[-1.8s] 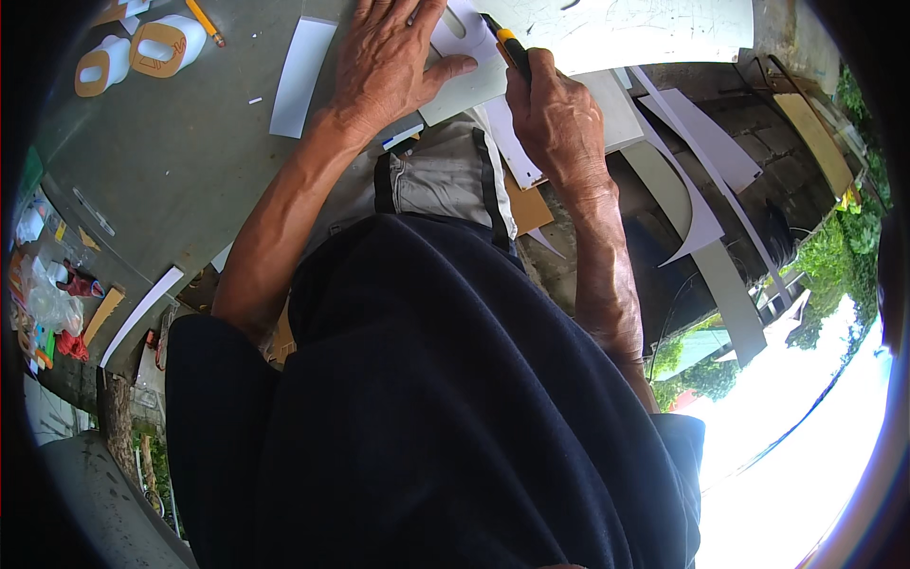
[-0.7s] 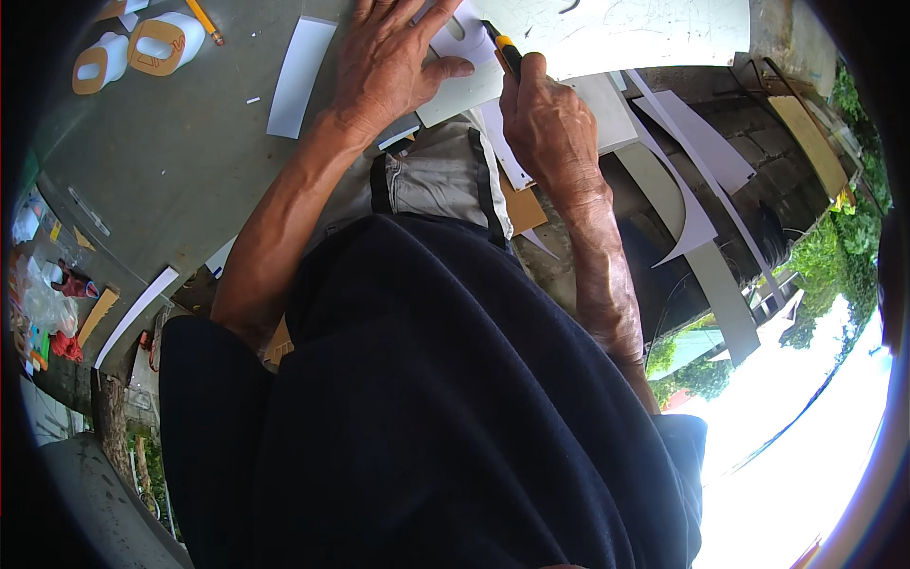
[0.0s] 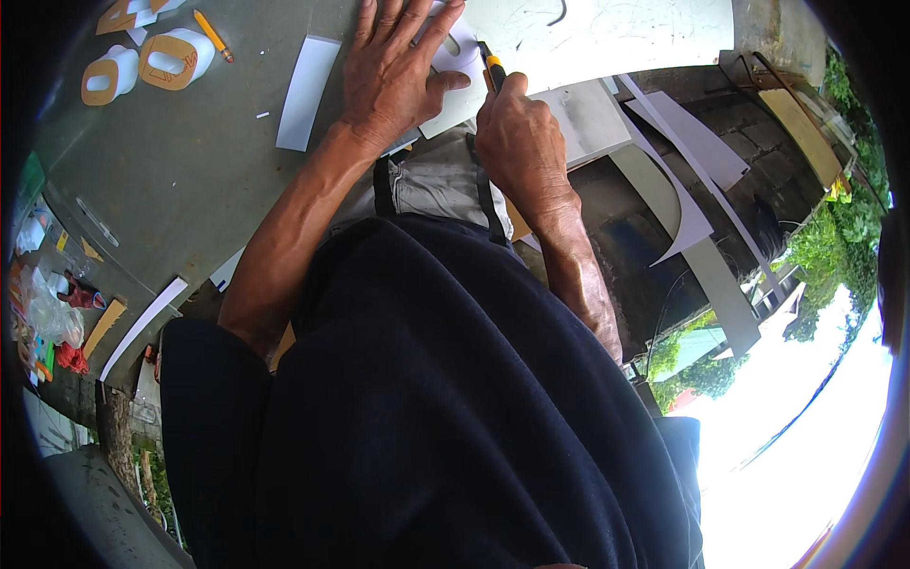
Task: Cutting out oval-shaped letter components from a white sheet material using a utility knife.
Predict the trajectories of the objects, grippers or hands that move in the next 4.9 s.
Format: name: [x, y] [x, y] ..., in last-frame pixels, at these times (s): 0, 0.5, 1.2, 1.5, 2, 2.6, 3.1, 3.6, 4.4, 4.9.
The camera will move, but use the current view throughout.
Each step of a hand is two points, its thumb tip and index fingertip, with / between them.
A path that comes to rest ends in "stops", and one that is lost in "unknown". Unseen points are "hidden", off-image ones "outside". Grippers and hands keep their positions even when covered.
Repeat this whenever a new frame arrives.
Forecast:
yellow and black utility knife: [495, 71] [492, 75] [490, 76] [486, 75] [492, 74] [502, 64] [498, 68] [497, 73] [498, 85] [488, 93]
white oval letter O cutout: [455, 46] [453, 46] [452, 45] [447, 43] [453, 39] [468, 56] [467, 58] [466, 60] stops
left hand: [465, 77]/[450, 5] [476, 78]/[453, 5] [479, 70]/[451, 3] [483, 78]/[467, 4] [480, 79]/[464, 6] [459, 68]/[476, 27] [455, 67]/[474, 28] [453, 68]/[473, 29] [467, 80]/[466, 49] [460, 78]/[462, 49]
right hand: [486, 99]/[508, 107] [489, 117]/[503, 115] [485, 117]/[500, 114] [482, 118]/[499, 113] [498, 115]/[510, 113] [509, 97]/[525, 101] [495, 97]/[515, 103] [498, 105]/[518, 109] [487, 116]/[506, 123] [485, 129]/[504, 133]

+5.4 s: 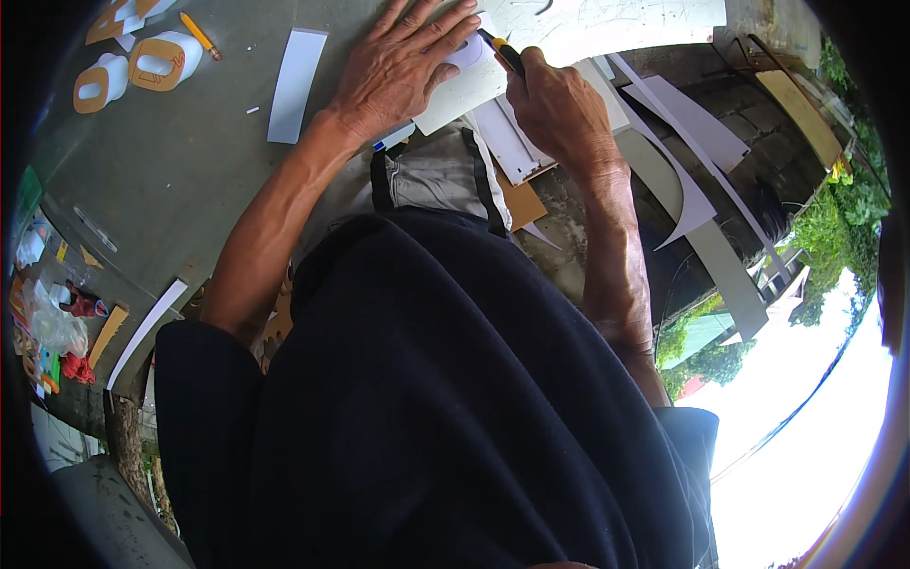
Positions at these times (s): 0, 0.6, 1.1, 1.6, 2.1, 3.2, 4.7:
yellow and black utility knife: [505, 53] [497, 66] [494, 81] [506, 66] [501, 71] [492, 88] [478, 106]
left hand: [458, 69]/[474, 14] [453, 76]/[470, 20] [455, 77]/[469, 21] [460, 77]/[462, 15] [458, 92]/[477, 22] [454, 92]/[472, 22] [446, 93]/[482, 17]
right hand: [511, 76]/[529, 79] [500, 97]/[515, 102] [492, 111]/[508, 112] [522, 91]/[534, 97] [512, 101]/[524, 105] [484, 114]/[504, 120] [469, 125]/[485, 140]

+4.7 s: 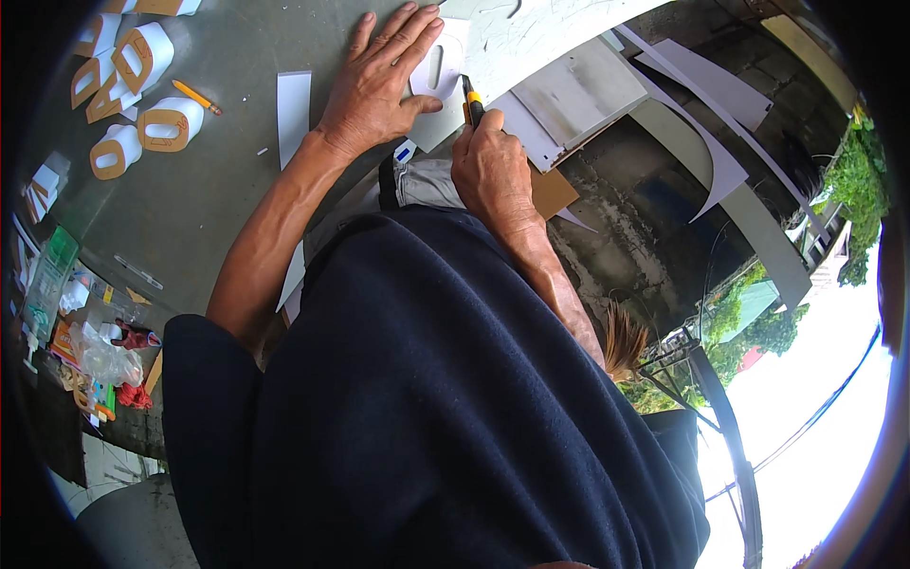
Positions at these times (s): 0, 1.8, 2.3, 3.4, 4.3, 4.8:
yellow and black utility knife: [473, 105] outside outside outside outside outside
white oval letter O cutout: [438, 64] outside outside outside outside [403, 35]
left hand: [437, 100]/[448, 21] [358, 16]/outside outside outside outside [396, 27]/[371, 52]
right hand: [465, 126]/[486, 137] outside outside outside outside outside

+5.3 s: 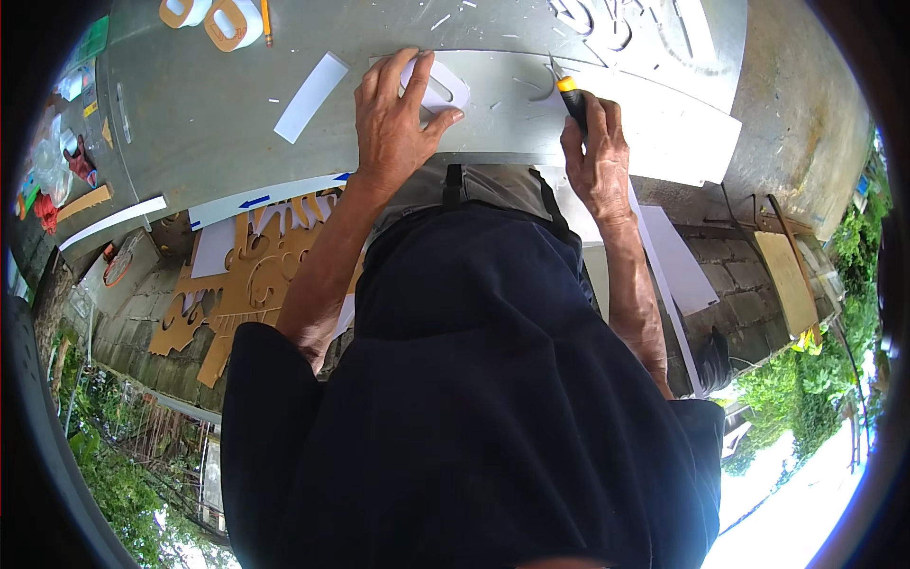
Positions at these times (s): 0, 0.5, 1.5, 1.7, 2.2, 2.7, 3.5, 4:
yellow and black utility knife: [572, 97] [493, 104] [487, 120] [490, 114] [484, 125] [576, 75] [591, 88] [591, 88]
left hand: [458, 114]/[434, 54] [459, 112]/[435, 60] [452, 112]/[432, 61] [454, 111]/[429, 62] [457, 115]/[427, 64] [445, 117]/[422, 59] [419, 76]/[412, 55] [426, 66]/[421, 51]
right hand: [571, 120]/[582, 91] [504, 136]/[515, 116] [490, 158]/[506, 144] [493, 152]/[508, 142] [482, 168]/[499, 161] [570, 104]/[592, 79] [496, 5]/outside outside

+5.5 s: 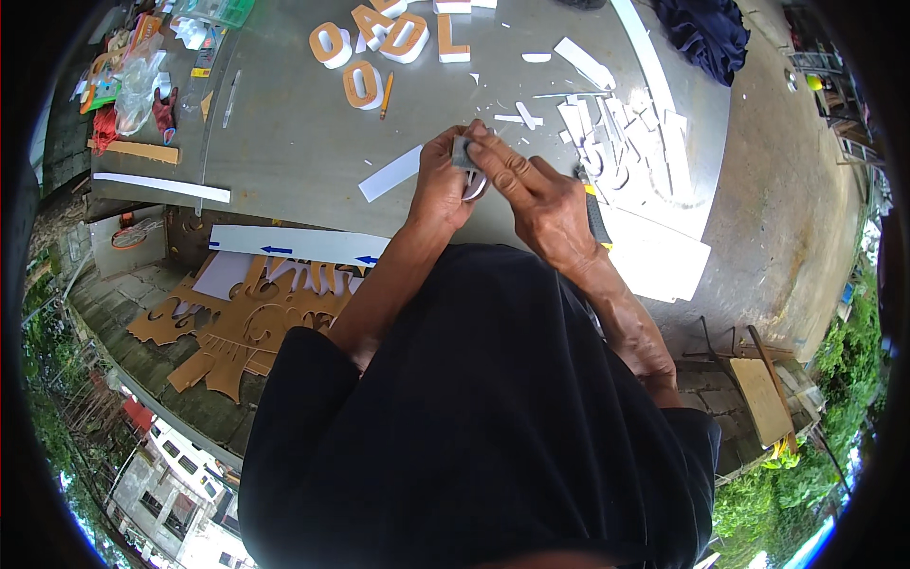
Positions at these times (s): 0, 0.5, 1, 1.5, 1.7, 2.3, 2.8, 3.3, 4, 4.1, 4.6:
white oval letter O cutout: [472, 181] [469, 178] [481, 138] [479, 143] [484, 133] [499, 130] [505, 129] [504, 130] [501, 132] [497, 125] [491, 84]
dark folded sandpaper strip: [466, 152] [462, 147] [443, 171] [557, 119] [540, 129] [517, 134] [528, 122] [525, 121] [516, 98] [522, 116] [523, 104]
left hand: [466, 115]/[474, 123] [476, 118]/[485, 127] [467, 111]/[477, 118] [470, 89]/[473, 108] [466, 80]/[465, 94] [497, 87]/[482, 85] [501, 92]/[488, 98] [502, 92]/[489, 98] [501, 90]/[488, 94] [499, 84]/[488, 87] [477, 41]/[464, 49]
right hand: [519, 188]/[477, 146] [510, 189]/[475, 138] [504, 194]/[460, 153] [563, 116]/[554, 78] [539, 128]/[540, 84] [515, 153]/[526, 96] [531, 166]/[537, 104] [531, 150]/[535, 97] [528, 137]/[528, 81] [531, 144]/[531, 87] [526, 148]/[536, 93]

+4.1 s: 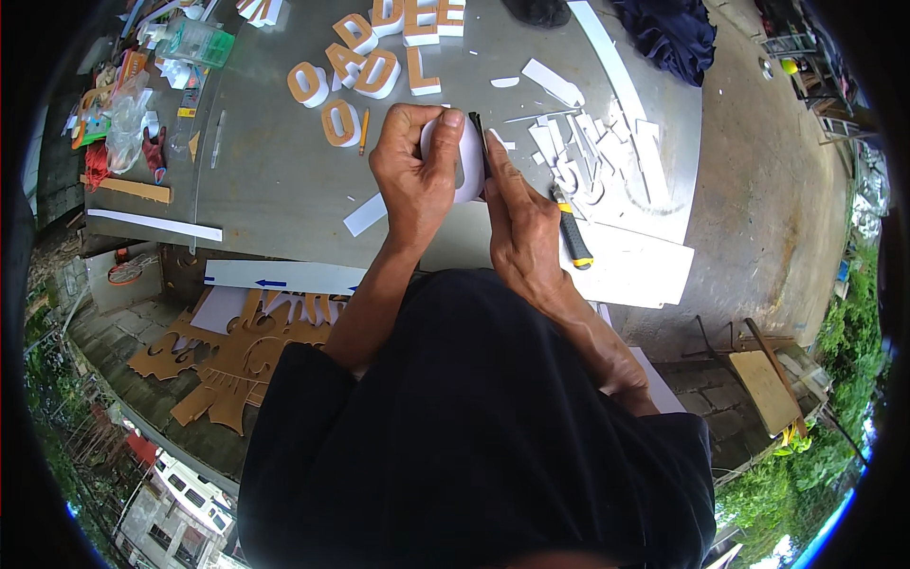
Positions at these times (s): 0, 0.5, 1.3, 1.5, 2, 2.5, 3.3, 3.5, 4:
white oval letter O cutout: [461, 158] [450, 119] [452, 104] [463, 103] [466, 104] [428, 94] [462, 111] [476, 122] [482, 128]
dark folded sandpaper strip: [481, 148] [480, 137] [477, 111] [488, 87] [493, 98] [472, 148] [489, 147] [495, 125] [499, 122]
left hand: [459, 118]/[449, 122] [433, 80]/[422, 87] [431, 60]/[422, 71] [441, 69]/[431, 79] [436, 65]/[426, 74] [396, 54]/[389, 64] [448, 71]/[436, 80] [459, 76]/[447, 87] [475, 87]/[461, 90]
right hand: [494, 173]/[488, 119] [489, 177]/[492, 124] [487, 147]/[497, 89] [492, 143]/[500, 83] [492, 156]/[508, 88] [497, 191]/[487, 140] [493, 155]/[498, 104] [498, 153]/[501, 100] [504, 150]/[506, 96]

